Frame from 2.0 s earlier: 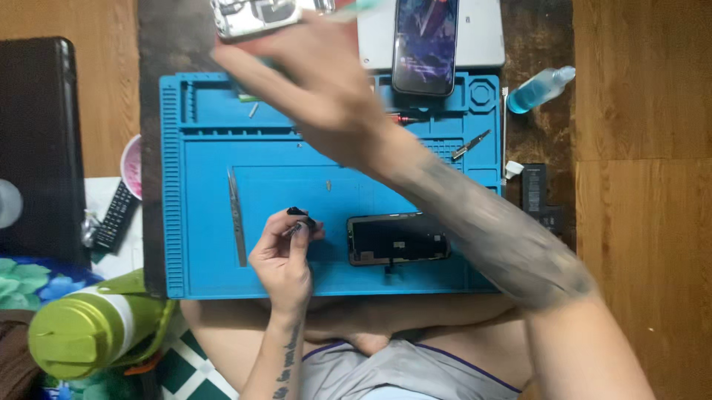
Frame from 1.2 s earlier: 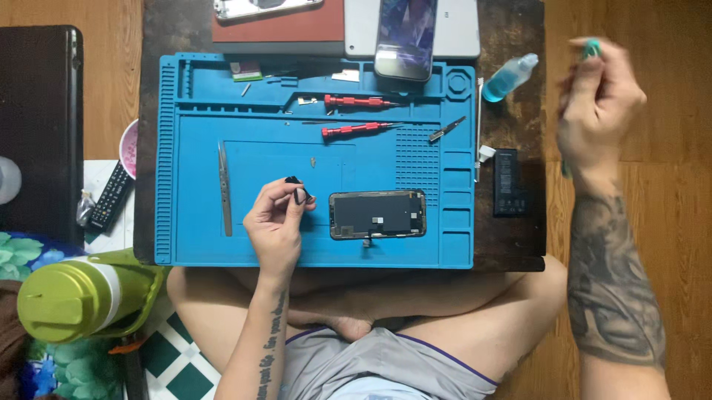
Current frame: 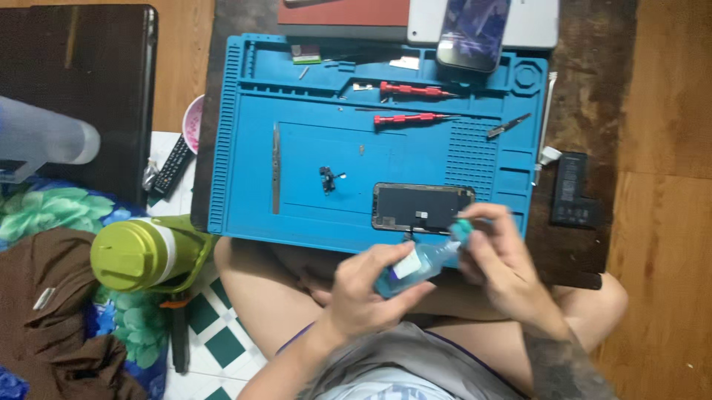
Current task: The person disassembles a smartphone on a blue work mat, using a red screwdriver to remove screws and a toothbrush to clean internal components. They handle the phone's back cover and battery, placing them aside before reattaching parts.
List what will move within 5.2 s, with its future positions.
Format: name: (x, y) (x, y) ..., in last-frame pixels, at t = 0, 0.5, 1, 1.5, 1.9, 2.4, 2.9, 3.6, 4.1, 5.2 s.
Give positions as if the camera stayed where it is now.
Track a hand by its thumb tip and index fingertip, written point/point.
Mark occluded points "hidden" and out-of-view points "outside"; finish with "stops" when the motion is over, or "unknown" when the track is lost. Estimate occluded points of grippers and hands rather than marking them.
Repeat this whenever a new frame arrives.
green and white toothbrush: (462, 239) (488, 296) (508, 300) (509, 303) (555, 306) (541, 321) (472, 310) (449, 316) (430, 337) (437, 322)
clear bottle of blue liquid: (414, 266) (439, 259) (467, 266) (471, 257) (608, 106) (631, 80) (609, 95) stops
small black flex cable component: (329, 179) (329, 179) (329, 179) (329, 179) (329, 179) (329, 179) (332, 188) (370, 254) (410, 323) (413, 311)
left hand: (432, 289)/(410, 247) (453, 273)/(448, 242) (485, 282)/(494, 250) (488, 273)/(492, 239) (608, 134)/(618, 82) (602, 140)/(605, 68) (339, 198)/(341, 179) (373, 260)/(372, 247) (409, 319)/(415, 309) (408, 309)/(417, 297)
right hand: (474, 233)/(461, 219) (493, 242)/(470, 217) (520, 248)/(499, 221) (524, 251)/(499, 225) (579, 254)/(555, 235) (599, 286)/(557, 277) (467, 295)/(461, 247) (449, 297)/(434, 259) (424, 340)/(435, 329) (432, 323)/(444, 320)

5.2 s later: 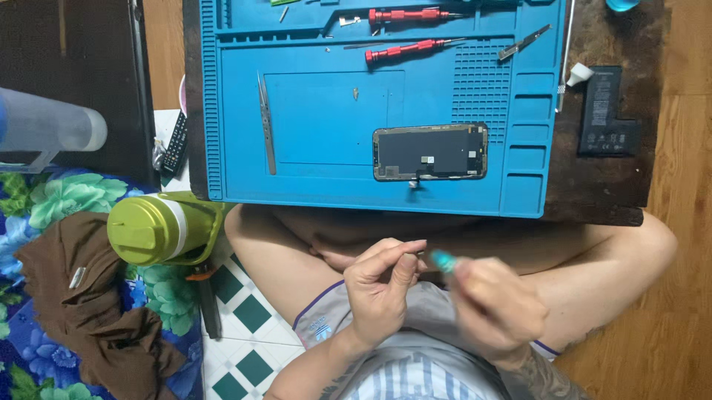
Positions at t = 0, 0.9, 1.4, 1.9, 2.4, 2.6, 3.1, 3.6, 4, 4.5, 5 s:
green and white toothbrush: (447, 266) (473, 131) (520, 31) (523, 32) (524, 81) (515, 68) (513, 58) (496, 60) (460, 56) (469, 40) (460, 77)
small black flex cable component: (421, 257) (403, 84) (446, 41) (446, 56) (447, 67) (443, 75) (442, 72) (447, 85) (445, 79) (446, 86) (448, 84)
left hand: (413, 254)/(424, 242) (391, 80)/(411, 66) (437, 32)/outside (443, 56)/(455, 26) (437, 54)/(444, 50) (433, 58)/(450, 24) (436, 76)/(459, 37) (432, 74)/(467, 55) (434, 87)/(465, 60) stops
right hand: (443, 268)/(455, 262) (421, 135)/(432, 128) (457, 19)/(463, 44) (464, 38)/(470, 40) (470, 63)/(477, 61) (444, 89)/(456, 78) (438, 76)/(444, 73) (493, 69)/(508, 42) (458, 70)/(462, 40) (468, 68)/(473, 50) (484, 53)/(479, 56)

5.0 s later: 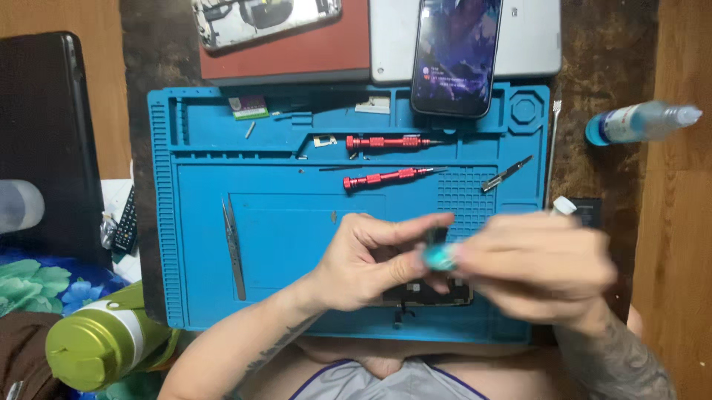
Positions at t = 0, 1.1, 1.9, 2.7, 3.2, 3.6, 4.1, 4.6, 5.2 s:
green and white toothbrush: (451, 258) (455, 249) (455, 233) (490, 239) (453, 263) (453, 241) (515, 275) (512, 266) (508, 242)
small black flex cable component: (435, 241) (434, 239) (436, 246) (434, 253) (435, 251) (437, 258) (442, 291) (439, 290) (423, 260)
left hand: (425, 263)/(449, 219) (428, 268)/(450, 219) (429, 264)/(448, 215) (422, 275)/(453, 227) (427, 280)/(457, 234) (435, 278)/(453, 231) (418, 308)/(461, 274) (411, 299)/(464, 276) (413, 265)/(457, 256)
right hand: (474, 235)/(469, 238) (454, 253)/(459, 241) (448, 255)/(448, 245) (479, 247)/(488, 237) (446, 268)/(454, 258) (448, 269)/(446, 258) (456, 285)/(448, 258) (478, 286)/(462, 246) (454, 263)/(454, 258)

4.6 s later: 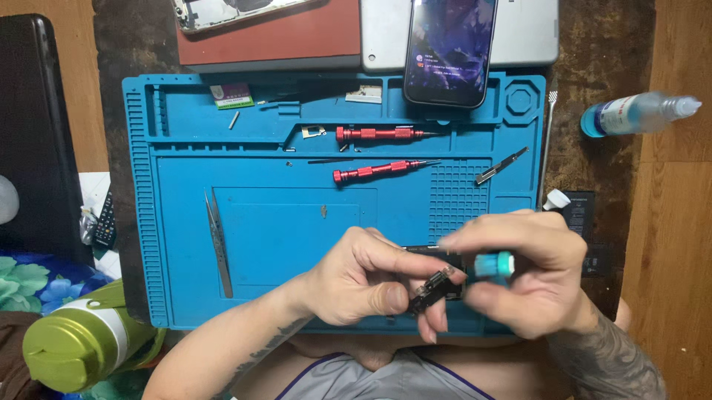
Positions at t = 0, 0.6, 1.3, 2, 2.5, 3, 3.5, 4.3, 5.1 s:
green and white toothbrush: (506, 264) (502, 239) (506, 231) (494, 239) (497, 236) (495, 238) (490, 236) (494, 229) (489, 224)
small black flex cable component: (432, 290) (415, 259) (414, 257) (412, 256) (410, 253) (409, 252) (407, 252) (409, 246) (425, 223)
left hand: (403, 300)/(457, 275) (405, 264)/(449, 253) (391, 260)/(435, 249) (388, 257)/(438, 250) (388, 256)/(435, 249) (383, 239)/(438, 252) (391, 257)/(435, 243) (391, 254)/(432, 235) (415, 241)/(433, 218)
right hand: (471, 285)/(455, 243) (447, 261)/(447, 257) (450, 248)/(452, 235) (446, 256)/(451, 241) (447, 253)/(448, 240) (445, 255)/(449, 243) (439, 253)/(441, 240) (436, 246)/(436, 236) (436, 239)/(431, 243)

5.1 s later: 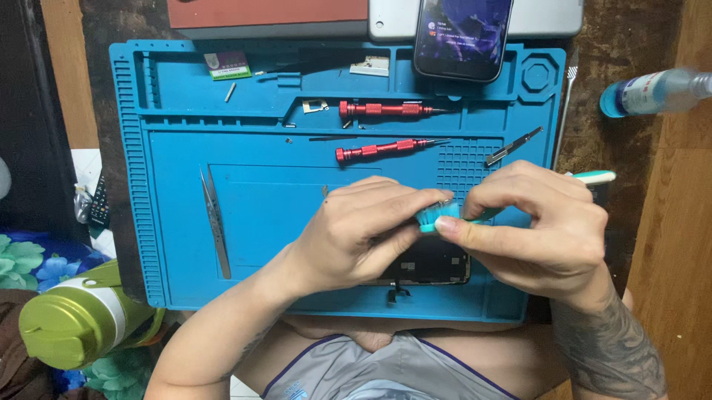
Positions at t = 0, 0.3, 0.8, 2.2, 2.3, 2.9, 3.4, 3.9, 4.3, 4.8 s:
green and white toothbrush: (506, 204) (505, 204) (512, 197) (507, 199) (505, 198) (515, 195) (515, 189) (544, 109) (465, 99) (426, 132)
small black flex cable component: (436, 203) hidden hidden (404, 209) (400, 212) (406, 211) (410, 210) (404, 205) (367, 385) outside
left hand: (424, 222)/(445, 198) (412, 215)/(434, 204) (411, 214)/(429, 203) (431, 225)/(441, 200) (428, 220)/(438, 198) (421, 214)/(433, 202) (427, 220)/(436, 204) (399, 177)/(406, 176) (326, 281)/(324, 266) outside
right hand: (448, 220)/(443, 225) (439, 218)/(431, 231) (443, 207)/(432, 225) (446, 205)/(436, 204) (441, 205)/(427, 209) (433, 212)/(421, 213) (476, 206)/(480, 193) (543, 113)/(551, 97) (378, 81)/(359, 82) (394, 370)/(373, 348)

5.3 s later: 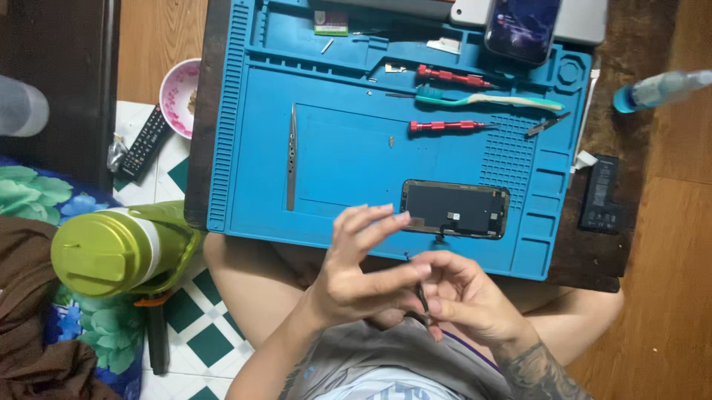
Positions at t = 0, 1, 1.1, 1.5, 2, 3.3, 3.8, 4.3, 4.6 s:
small black flex cable component: (424, 300) (417, 195) (417, 196) (415, 194) (415, 195) stops
red precision screwdriver: (449, 126) (449, 126) (449, 126) (449, 126) (449, 126) (489, 100) (481, 116) (485, 114) (495, 109)
left hand: (419, 306)/(426, 272) (390, 213)/(389, 209) (395, 218)/(386, 217) (414, 234)/(410, 210) (414, 234)/(409, 212) (365, 137)/(379, 126) (420, 96)/(416, 88) (423, 111)/(422, 112) (434, 139)/(430, 132)
right hand: (431, 305)/(415, 258) (425, 202)/(418, 186) (422, 200)/(416, 186) (421, 193)/(414, 180) (423, 199)/(415, 181) (470, 110)/(487, 84) (462, 121)/(478, 107) (466, 118)/(482, 103) (479, 109)/(497, 97)

